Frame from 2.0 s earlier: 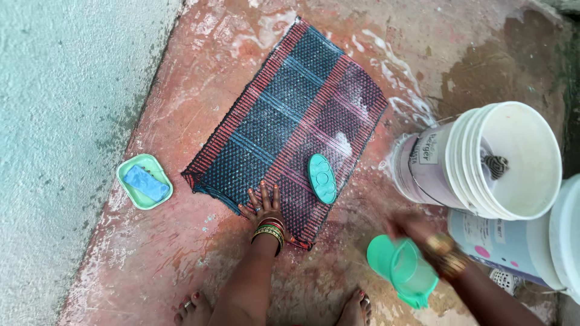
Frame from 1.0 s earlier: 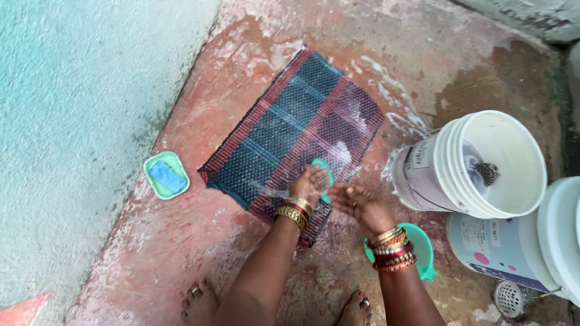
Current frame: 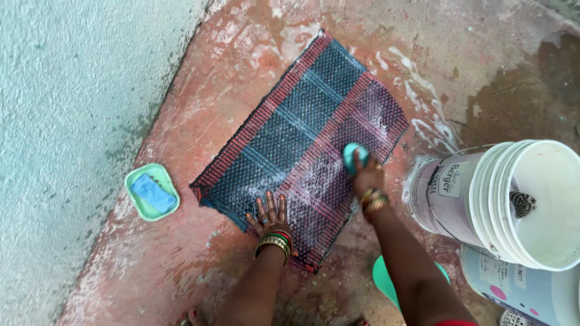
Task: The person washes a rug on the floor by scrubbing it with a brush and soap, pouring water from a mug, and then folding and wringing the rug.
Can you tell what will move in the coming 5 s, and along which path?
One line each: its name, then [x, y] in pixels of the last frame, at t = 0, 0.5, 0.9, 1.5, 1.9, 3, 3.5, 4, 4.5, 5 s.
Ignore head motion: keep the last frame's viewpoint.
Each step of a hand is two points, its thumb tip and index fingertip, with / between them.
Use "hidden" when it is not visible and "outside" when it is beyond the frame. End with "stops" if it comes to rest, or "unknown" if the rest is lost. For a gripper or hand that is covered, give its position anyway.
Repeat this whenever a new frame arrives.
teal scrub brush: [356, 158] [337, 184] [313, 223] [331, 186] [348, 143] [301, 227] [310, 149] [328, 129] [329, 142] [288, 174]
left hand: [295, 253]/[280, 195] [295, 252]/[278, 196] [295, 251]/[279, 196] [296, 250]/[279, 195] [296, 252]/[280, 196] [278, 247]/[246, 192] stops
right hand: [352, 175]/[356, 150] [348, 199]/[339, 180] [330, 236]/[314, 217] [342, 202]/[333, 182] [347, 161]/[344, 138] [307, 247]/[302, 223] [304, 173]/[304, 151] [322, 150]/[324, 128] [328, 160]/[328, 139] [290, 177]/[302, 173]

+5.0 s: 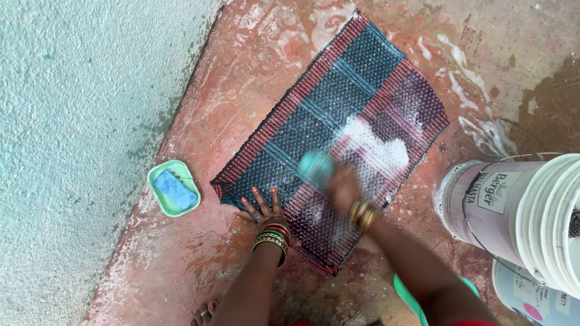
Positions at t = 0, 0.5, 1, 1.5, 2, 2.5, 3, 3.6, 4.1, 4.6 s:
blue and red woven rug: [331, 143] [331, 143] [331, 143] [331, 143] [331, 143] [331, 143] [331, 143] [331, 143] [339, 157] [342, 176]
teal scrub brush: [316, 169] [289, 184] [294, 142] [341, 103] [323, 90] [338, 177] [319, 240] [333, 234] [395, 145] [435, 136]
left hand: [299, 246]/[270, 187] [299, 248]/[271, 190] [302, 247]/[273, 190] [302, 249]/[274, 190] [299, 247]/[272, 189] [299, 246]/[270, 189] [300, 251]/[270, 191] [323, 183]/[305, 146] [318, 203]/[298, 170] [317, 198]/[295, 175]
right hand: [318, 173]/[331, 169] [302, 194]/[300, 178] [297, 154]/[305, 149] [334, 124]/[351, 101] [320, 113]/[322, 88] [341, 196]/[338, 181] [330, 251]/[312, 235] [324, 235]/[331, 217] [374, 155]/[388, 139] [412, 147]/[432, 133]

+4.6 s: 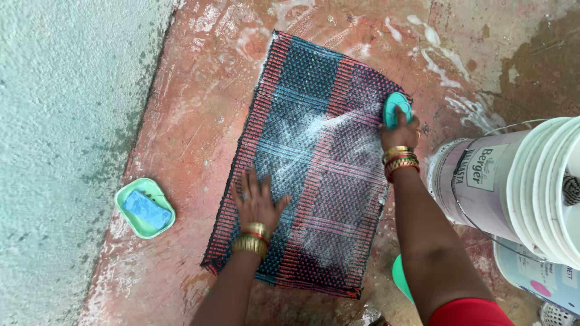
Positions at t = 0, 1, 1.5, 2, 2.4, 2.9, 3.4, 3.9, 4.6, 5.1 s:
blue and red woven rug: [313, 168] [306, 158] stops
teal scrub brush: [397, 111] [247, 113] [299, 86] [334, 28] [300, 135] [408, 191] [446, 238] stops
left hand: [288, 194]/[264, 174] [291, 178]/[267, 153] [294, 168]/[269, 141] [293, 166]/[268, 139] [292, 166]/[267, 137] [291, 174]/[268, 140] [285, 246]/[273, 207] [286, 257]/[276, 226] [270, 199]/[271, 195] [301, 187]/[322, 180]
right hand: [382, 127]/[400, 109] [268, 145]/[259, 121] [308, 112]/[311, 104] [324, 58]/[334, 30] [313, 167]/[307, 141] [396, 205]/[403, 178] [443, 252]/[447, 236] [436, 241]/[426, 235] [433, 235]/[421, 237] [344, 261]/[333, 246]

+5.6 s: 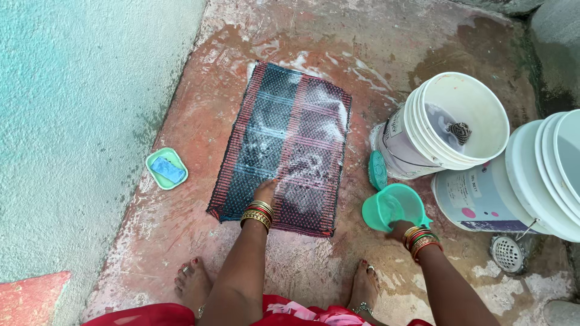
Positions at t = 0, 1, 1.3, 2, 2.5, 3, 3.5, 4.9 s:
blue and red woven rug: [283, 151] [283, 151] [283, 151] [282, 151] [285, 138] [284, 135] [283, 138] [288, 116]
green plastic mug: [394, 209] [344, 205] [412, 214] [420, 220] stops
left hand: [277, 179]/[276, 179] [284, 187]/[272, 182] [263, 239]/[261, 205] [257, 237]/[258, 220] [249, 173]/[251, 169] [252, 194]/[257, 176] [250, 192]/[253, 189] [215, 103]/[225, 94]
right hand: [378, 235]/[386, 223] [357, 227]/[354, 222] [416, 237]/[419, 237] [317, 241]/[315, 223] [337, 160]/[336, 159] [315, 196]/[305, 181] [317, 197]/[313, 191] [363, 94]/[358, 94]

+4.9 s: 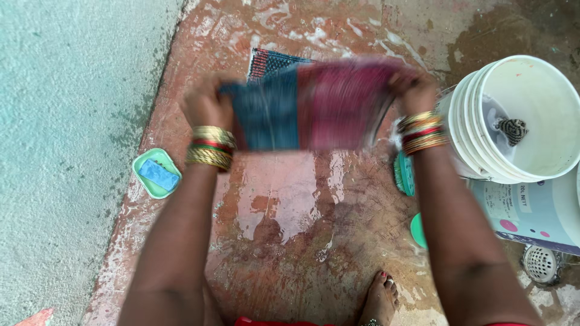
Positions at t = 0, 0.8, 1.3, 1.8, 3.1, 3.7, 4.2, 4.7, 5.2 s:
blue and red woven rug: [308, 104] [301, 127] [301, 121] [311, 122] [328, 121] [320, 114] [312, 121] [386, 100] [304, 146]
left hand: [219, 97]/[232, 85] [252, 189]/[234, 169] [260, 161]/[253, 159] [291, 164]/[287, 157] [311, 148]/[306, 142] [311, 138]/[308, 137] [288, 175]/[290, 170] [367, 29]/[363, 15] [297, 136]/[284, 117]
right hand: [405, 77]/[398, 77] [350, 187]/[369, 173] [356, 155]/[359, 151] [337, 159]/[337, 149] [383, 135]/[386, 133] [349, 124]/[357, 132] [330, 182]/[333, 179] [459, 14]/[475, 2] [338, 116]/[343, 116]

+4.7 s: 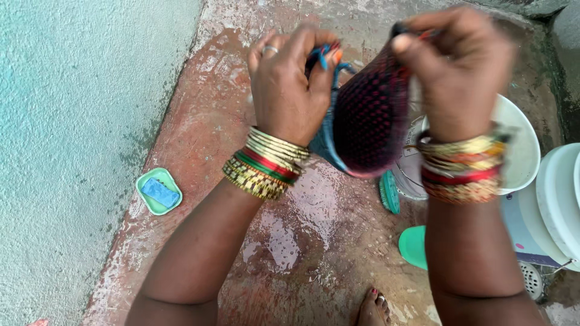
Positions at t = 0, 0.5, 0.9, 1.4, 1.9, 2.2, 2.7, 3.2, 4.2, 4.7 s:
blue and red woven rug: [358, 113] [291, 160] [293, 160] [300, 140] [293, 166] [294, 150] [290, 170] [294, 169] [296, 175] [289, 163]
left hand: [335, 54]/[331, 44] [285, 151]/[273, 134] [255, 148]/[230, 142] [298, 135]/[289, 134] [282, 151]/[267, 147] [292, 135]/[284, 132] [294, 165]/[284, 159] [300, 158]/[279, 134] [295, 159]/[271, 146] [294, 191]/[285, 158]
right hand: [400, 44]/[410, 36] [322, 134]/[326, 134] [349, 149]/[354, 145] [306, 136]/[310, 132] [288, 157]/[295, 158] [304, 143]/[300, 146] [299, 177]/[305, 175] [319, 156]/[310, 160] [317, 144]/[319, 146] [289, 170]/[297, 160]

